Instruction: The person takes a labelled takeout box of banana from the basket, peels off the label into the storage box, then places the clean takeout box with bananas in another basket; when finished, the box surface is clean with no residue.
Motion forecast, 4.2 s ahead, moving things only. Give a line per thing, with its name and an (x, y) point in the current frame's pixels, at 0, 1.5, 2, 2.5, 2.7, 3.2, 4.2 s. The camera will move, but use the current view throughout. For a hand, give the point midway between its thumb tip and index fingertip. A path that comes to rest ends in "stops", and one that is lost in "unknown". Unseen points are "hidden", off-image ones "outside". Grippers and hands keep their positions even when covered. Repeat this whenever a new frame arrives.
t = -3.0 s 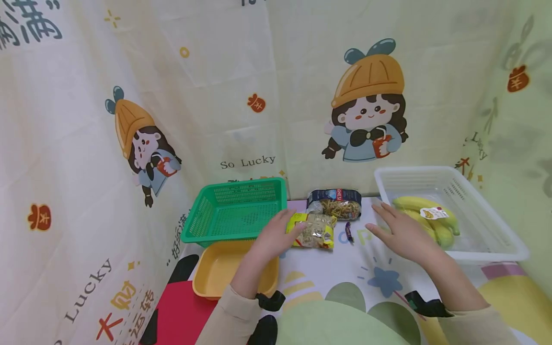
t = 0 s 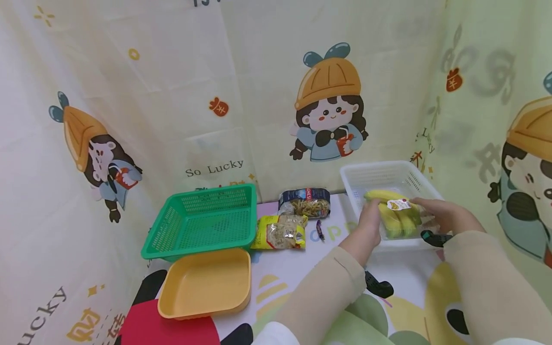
clear plastic box of bananas: (394, 216) (379, 186) (355, 194) (337, 200) (330, 203) (323, 213) (322, 221)
white banana sticker label: (398, 204) (379, 176) (355, 183) (335, 191) (327, 195) (319, 203) (318, 209)
left hand: (377, 202) (353, 186) (330, 191) (311, 200) (303, 203) (291, 209) (286, 211)
right hand: (421, 205) (401, 178) (382, 187) (368, 194) (363, 194) (357, 175) (343, 185)

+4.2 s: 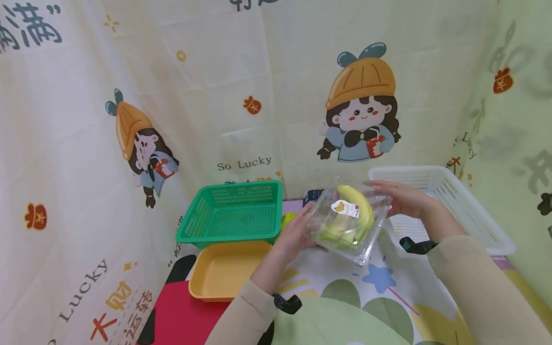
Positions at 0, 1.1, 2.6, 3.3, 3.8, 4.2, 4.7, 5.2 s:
clear plastic box of bananas: (348, 220) (334, 213) (333, 244) (333, 264) stops
white banana sticker label: (345, 208) (332, 202) (327, 236) (328, 256) stops
left hand: (312, 209) (292, 205) (289, 224) (292, 244) unknown
right hand: (371, 187) (376, 196) (368, 216) (365, 238) (363, 241) (364, 239) (359, 237) (333, 262)

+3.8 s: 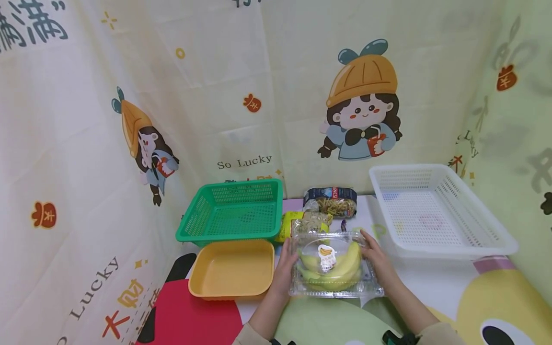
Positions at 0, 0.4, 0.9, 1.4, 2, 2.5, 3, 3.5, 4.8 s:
right hand: (363, 240) (364, 238) (359, 236) (333, 261) (333, 265) (333, 266) (333, 262) (336, 259) (337, 251)

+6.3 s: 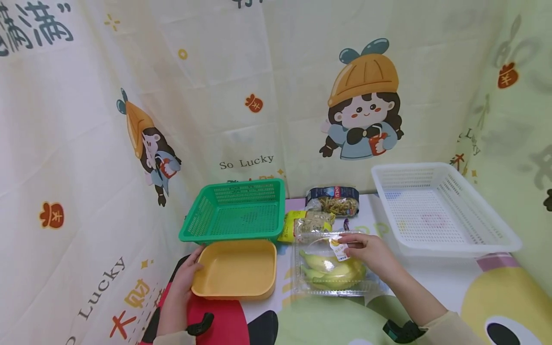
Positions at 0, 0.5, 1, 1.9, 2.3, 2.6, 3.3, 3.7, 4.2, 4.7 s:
white banana sticker label: (339, 249) (339, 248) (337, 246) (289, 235) (271, 241) (259, 249) (245, 262) (244, 266) stops
orange plastic storage tray: (235, 269) (240, 270) (246, 270) stops
right hand: (342, 248) (342, 248) (341, 244) (293, 235) (273, 241) (260, 250) (245, 263) (245, 267) (246, 267) (250, 265)

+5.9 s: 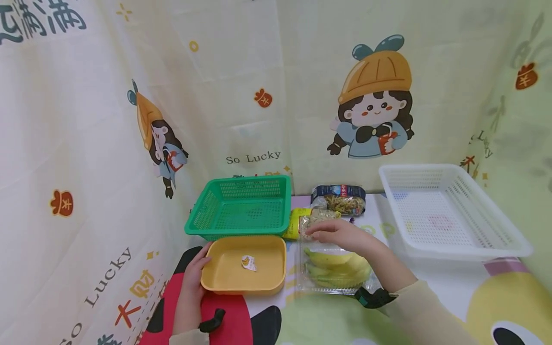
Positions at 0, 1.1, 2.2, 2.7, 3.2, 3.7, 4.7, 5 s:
clear plastic box of bananas: (338, 264) (338, 264) (341, 263) (341, 262) (341, 263) (341, 263) (335, 245) (324, 233)
left hand: (209, 250) (240, 245) (295, 245) (293, 244) (296, 243) (296, 243) (289, 227) (276, 219)
right hand: (311, 237) (375, 236) (376, 236) (376, 238) (374, 240) (373, 240) (376, 227) (364, 217)

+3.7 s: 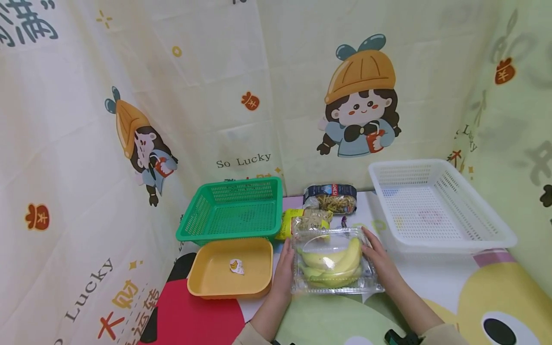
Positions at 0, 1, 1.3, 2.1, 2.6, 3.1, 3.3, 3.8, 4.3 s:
clear plastic box of bananas: (332, 262) (326, 244) (314, 232) (278, 213) (258, 204) (245, 202) (242, 206) (240, 213) hidden
left hand: (288, 244) (280, 228) (267, 221) (234, 205) (220, 194) (209, 188) (204, 192) (204, 204) unknown
right hand: (364, 237) (366, 224) (354, 215) (319, 199) (297, 191) (273, 189) (267, 188) (256, 195) unknown

